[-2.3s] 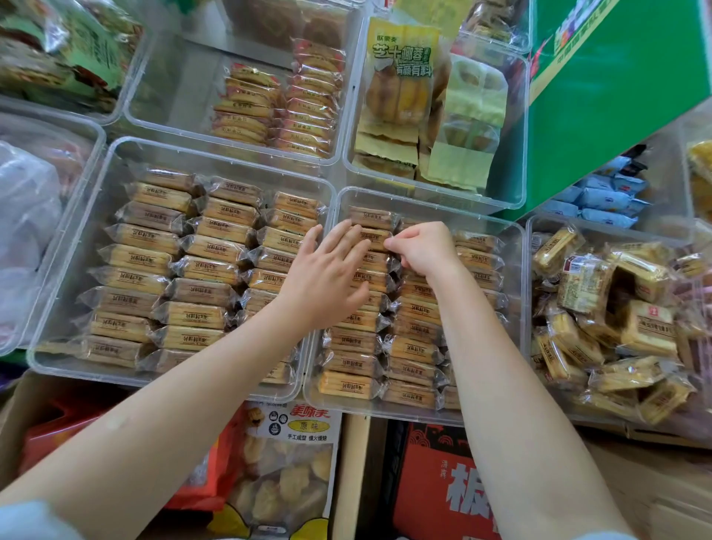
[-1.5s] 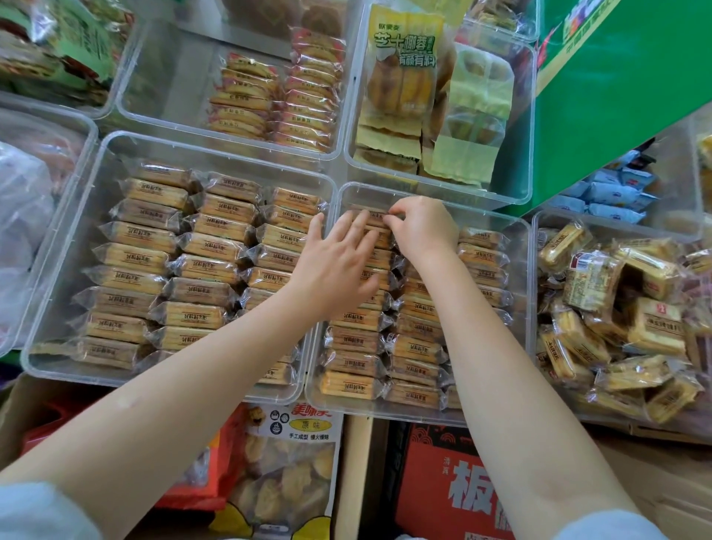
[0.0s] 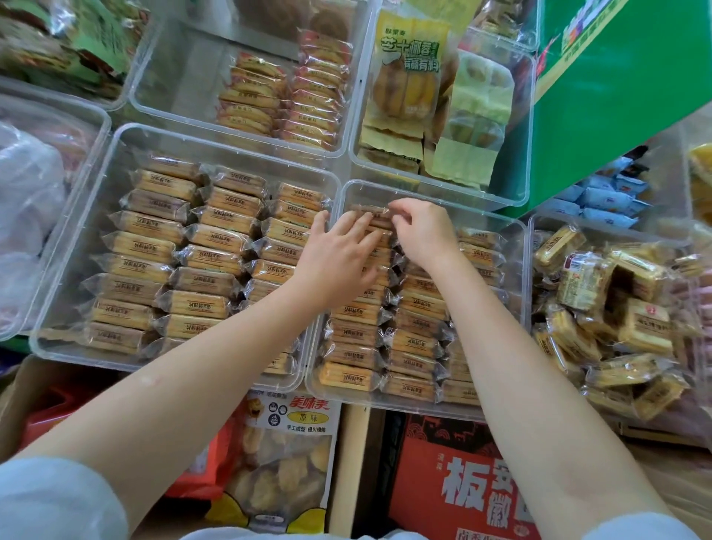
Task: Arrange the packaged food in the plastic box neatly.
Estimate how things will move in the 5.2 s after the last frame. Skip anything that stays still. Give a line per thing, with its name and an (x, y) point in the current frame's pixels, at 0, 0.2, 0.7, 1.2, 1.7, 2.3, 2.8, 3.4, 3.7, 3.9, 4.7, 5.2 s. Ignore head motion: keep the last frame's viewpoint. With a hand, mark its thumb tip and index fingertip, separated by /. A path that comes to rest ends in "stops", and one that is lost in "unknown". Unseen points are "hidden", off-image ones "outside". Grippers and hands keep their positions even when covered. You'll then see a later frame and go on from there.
left hand: (381, 262)/(380, 224) (383, 272)/(389, 236) (373, 302)/(371, 260) (397, 274)/(392, 228) (429, 266)/(413, 217) (433, 270)/(424, 224) (422, 287)/(422, 246) (423, 269)/(421, 226) (437, 270)/(428, 229) (444, 276)/(443, 230) (432, 309)/(423, 260) (430, 321)/(424, 270)
right hand: (401, 210)/(390, 202) (424, 245)/(417, 239) (384, 271)/(381, 277) (422, 273)/(434, 241) (462, 239)/(461, 231) (459, 228)/(464, 228) (453, 245)/(454, 244) (451, 241)/(449, 245) (451, 244)/(451, 247) (451, 242)/(450, 246) (446, 261)/(447, 265) (452, 278)/(451, 274)

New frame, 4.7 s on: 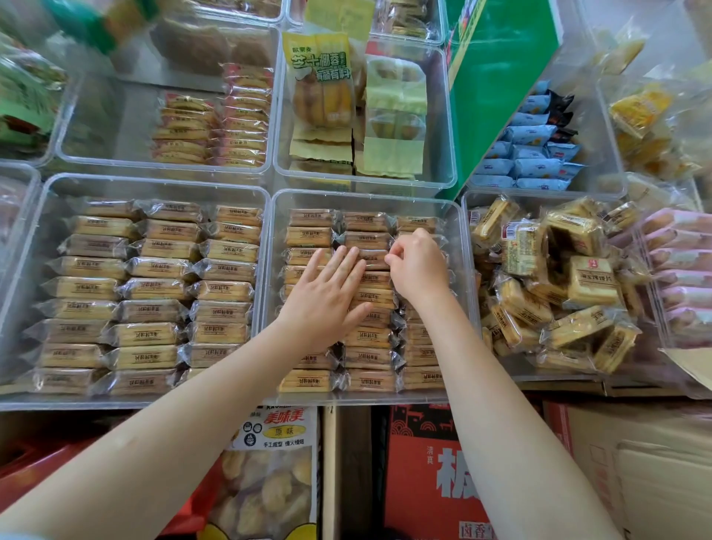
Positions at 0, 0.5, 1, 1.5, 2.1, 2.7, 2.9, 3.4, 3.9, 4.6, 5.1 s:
left hand: (373, 299)/(363, 255) (372, 310)/(365, 264) (365, 323)/(357, 275) (373, 309)/(368, 264) (380, 302)/(389, 258) (369, 328)/(373, 281) (365, 340)/(362, 287) (368, 338)/(364, 289) (364, 347)/(358, 292) (365, 350)/(363, 303) (366, 352)/(366, 301)
right hand: (387, 251)/(390, 255) (392, 266)/(393, 263) (387, 265)/(387, 273) (396, 270)/(398, 268) (397, 294)/(398, 286) (395, 286)/(398, 293) (391, 273)/(392, 283) (395, 290)/(397, 289) (395, 292)/(395, 300) (387, 330)/(398, 330) (401, 316)/(403, 323)

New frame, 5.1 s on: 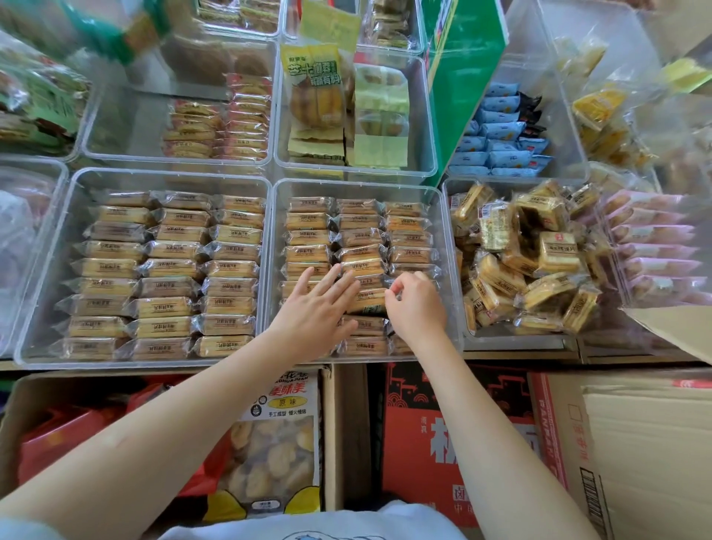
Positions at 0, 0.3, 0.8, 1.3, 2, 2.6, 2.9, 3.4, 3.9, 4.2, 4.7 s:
left hand: (360, 317)/(359, 274) (375, 321)/(374, 272) (358, 336)/(358, 314) (356, 348)/(352, 316) (385, 289)/(376, 253) (388, 239)/(376, 205) (389, 244)/(378, 212) (404, 234)/(400, 208) (411, 236)/(404, 209) (411, 238)/(406, 210) (399, 261)/(392, 228)
right hand: (390, 286)/(392, 293) (386, 293)/(388, 301) (375, 319)/(386, 314) (383, 305)/(385, 311) (429, 289)/(422, 270) (433, 240)/(431, 223) (434, 213)/(432, 209) (438, 213)/(436, 211) (428, 226)/(433, 224) (431, 224)/(432, 224) (435, 238)/(436, 238)

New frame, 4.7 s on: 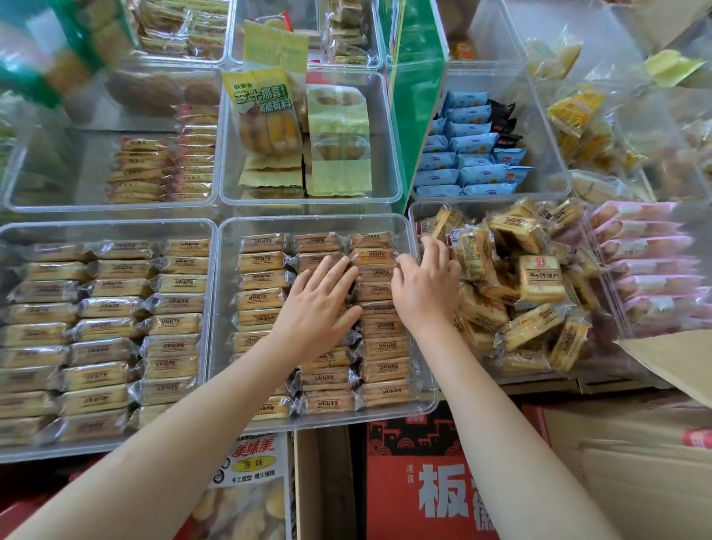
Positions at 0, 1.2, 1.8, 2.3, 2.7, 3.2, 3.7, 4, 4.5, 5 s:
left hand: (361, 302)/(354, 263) (367, 364)/(359, 316) (377, 386)/(369, 334) (382, 387)/(371, 337) (380, 397)/(378, 354) (378, 397)/(378, 355) (377, 399)/(383, 360) (377, 399)/(382, 365) (368, 411)/(370, 395) (375, 417)/(380, 389)
right hand: (404, 270)/(406, 269) (391, 330)/(387, 318) (417, 353)/(418, 346) (421, 350)/(416, 342) (403, 355)/(410, 352) (416, 365)/(418, 366) (426, 372)/(427, 367) (415, 366)/(420, 356) (410, 381)/(420, 383) (425, 373)/(423, 353)

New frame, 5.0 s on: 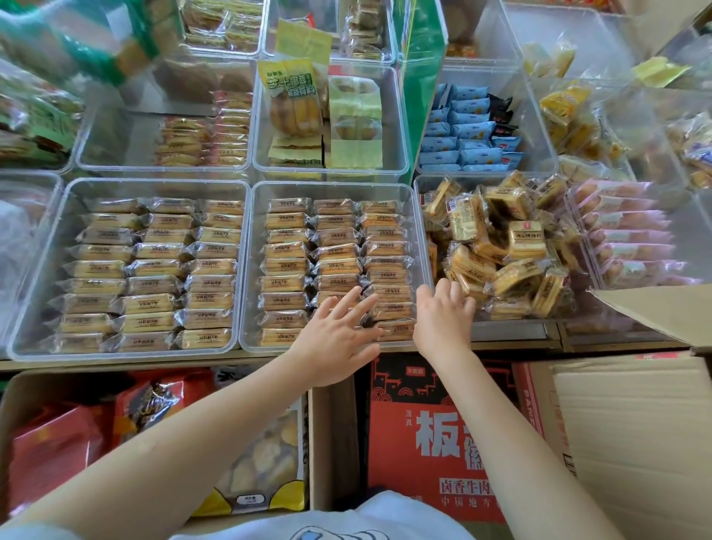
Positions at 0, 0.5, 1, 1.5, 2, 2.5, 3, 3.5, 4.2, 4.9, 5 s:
left hand: (381, 342)/(385, 327) (380, 346)/(383, 327) (350, 274)/(347, 239) (352, 269)/(349, 240) (324, 249)/(311, 251) (314, 244)/(307, 243) (348, 262)/(337, 230) (356, 270)/(345, 234) (358, 269)/(345, 233) (358, 231)/(346, 203) (358, 233)/(347, 204)
right hand: (424, 315)/(423, 298) (408, 322)/(423, 299) (369, 256)/(378, 230) (358, 255)/(375, 233) (352, 245)/(362, 244) (352, 245)/(361, 245) (351, 232)/(361, 230) (355, 228)/(354, 234) (357, 232)/(358, 233) (367, 231)/(375, 204) (369, 231)/(376, 205)

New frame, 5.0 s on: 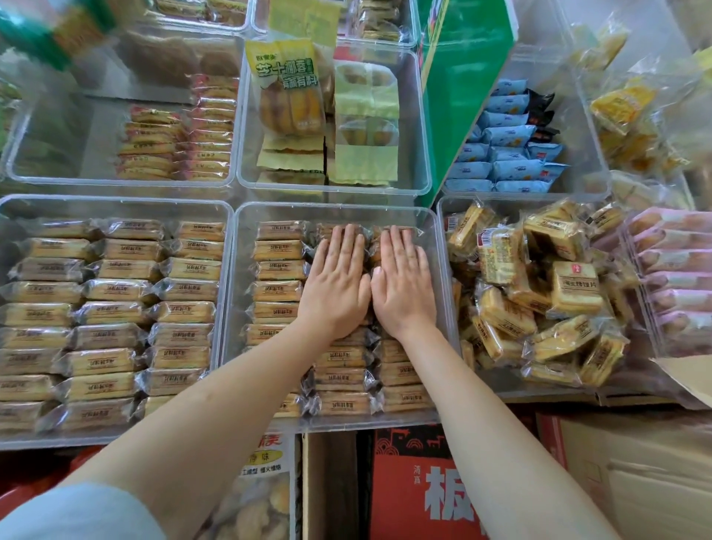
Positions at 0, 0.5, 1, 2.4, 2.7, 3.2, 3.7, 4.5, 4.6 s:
left hand: (368, 270)/(355, 231) (356, 310)/(342, 268) (361, 331)/(346, 285) (306, 403)/(308, 376) (305, 402)/(314, 386) (325, 396)/(317, 393) (326, 393)/(317, 382) (319, 386)/(313, 382) (325, 390)/(318, 382)
right hand: (381, 268)/(390, 232) (384, 298)/(390, 260) (380, 323)/(391, 280) (354, 399)/(377, 394) (372, 401)/(371, 403) (365, 397)/(369, 406) (360, 383)/(384, 398) (360, 378)/(365, 371) (357, 375)/(367, 374)

